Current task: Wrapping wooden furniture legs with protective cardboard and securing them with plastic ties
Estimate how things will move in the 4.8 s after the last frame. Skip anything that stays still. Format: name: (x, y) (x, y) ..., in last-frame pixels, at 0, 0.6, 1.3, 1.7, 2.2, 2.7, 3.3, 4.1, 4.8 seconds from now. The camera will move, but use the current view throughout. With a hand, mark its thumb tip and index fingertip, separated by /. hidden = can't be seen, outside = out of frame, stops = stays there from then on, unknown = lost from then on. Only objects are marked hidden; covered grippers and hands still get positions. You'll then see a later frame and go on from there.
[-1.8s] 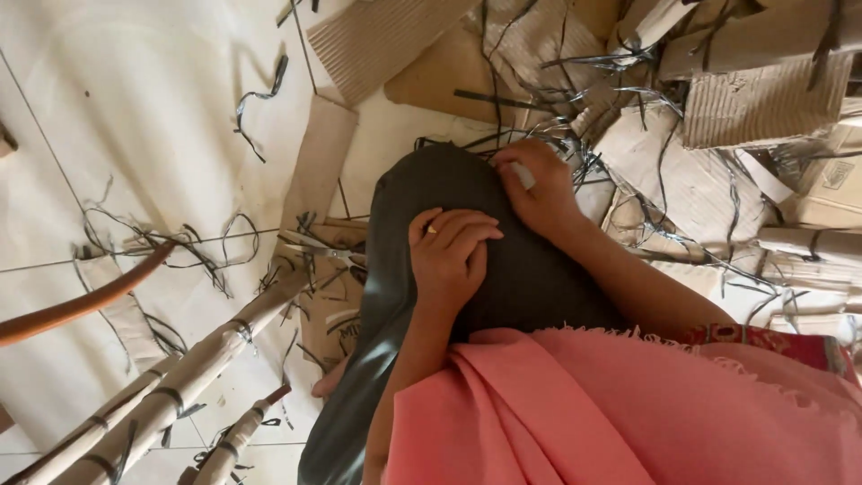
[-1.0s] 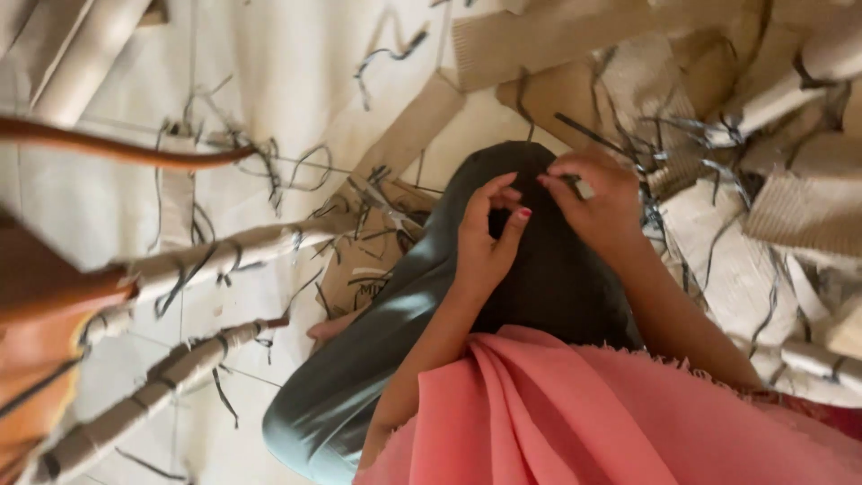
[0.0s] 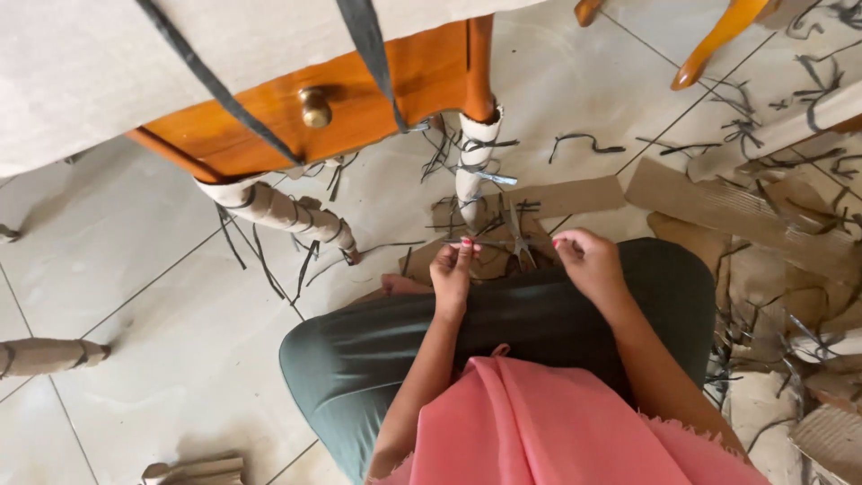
black plastic tie: (501, 244) (529, 171) (470, 224) (478, 234) (479, 235) (473, 234) (464, 232) (472, 228) (468, 236)
left hand: (465, 241)/(471, 244) (432, 236)/(435, 230) (446, 240)/(442, 236) (481, 246)/(477, 245) (480, 235)/(484, 235) (480, 238)/(477, 235) (465, 235)/(457, 240) (473, 233)/(464, 236) (454, 237)/(459, 236)
right hand: (557, 243)/(554, 239) (543, 179)/(547, 185) (488, 212)/(488, 205) (490, 229)/(488, 228) (479, 246)/(481, 246) stops

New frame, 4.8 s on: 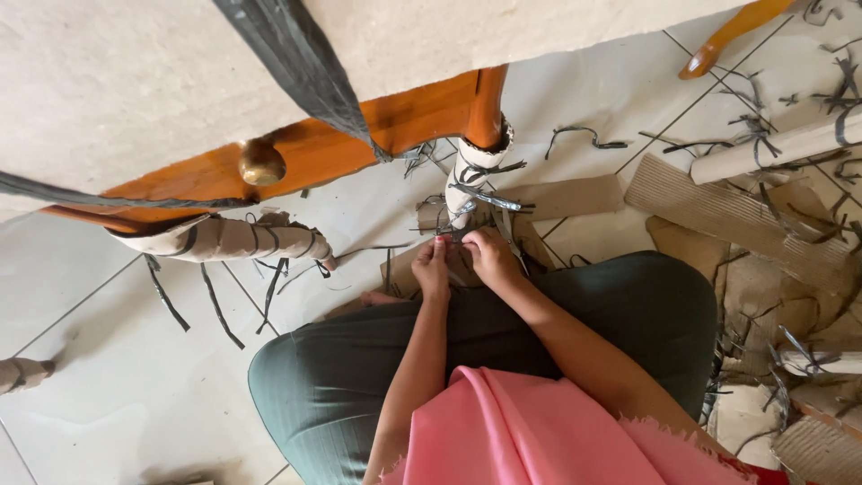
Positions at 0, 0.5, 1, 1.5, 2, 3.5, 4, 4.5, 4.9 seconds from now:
left hand: (438, 236)/(444, 235) (414, 240)/(416, 233) (413, 241)/(427, 258) (466, 235)/(457, 234) (459, 230)/(459, 237) (463, 241)/(456, 233) (461, 243)/(455, 229) (455, 237)/(456, 227) (454, 240)/(455, 230)
right hand: (468, 244)/(464, 242) (476, 231)/(476, 228) (480, 231)/(477, 229) (480, 234)/(479, 229) (484, 229)/(482, 226) (467, 235)/(462, 228) stops

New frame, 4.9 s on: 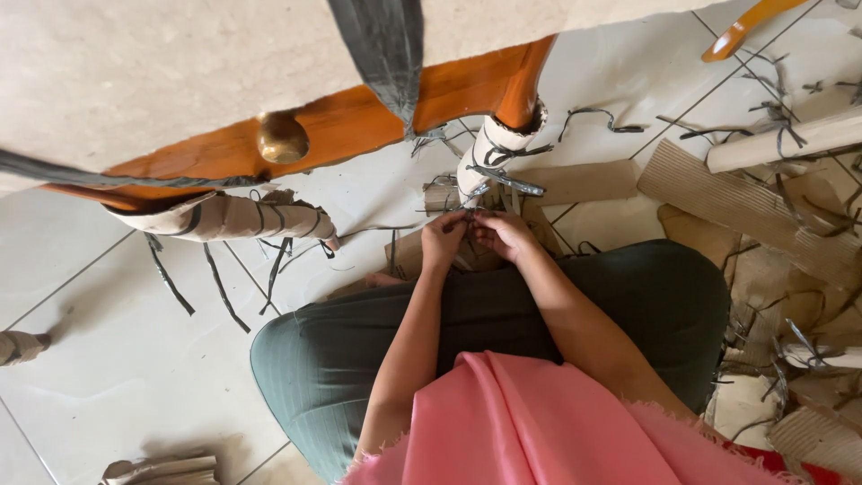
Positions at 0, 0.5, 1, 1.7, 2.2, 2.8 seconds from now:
wooden side table with drawer and cardboard wrapping: (290, 119) (290, 119) (290, 119) (288, 100) (273, 105) (74, 72)
black plastic tie: (470, 214) (461, 211) (459, 202) (461, 250) (461, 250) hidden
left hand: (463, 223)/(464, 213) (440, 209)/(429, 196) (422, 209)/(418, 199) (366, 248)/(281, 242) (444, 173)/(324, 133) (375, 139)/(170, 114)
right hand: (473, 217)/(474, 215) (488, 196)/(492, 197) (497, 195)/(502, 185) (493, 146)/(501, 96) (479, 139)/(500, 113) (391, 182)/(418, 131)

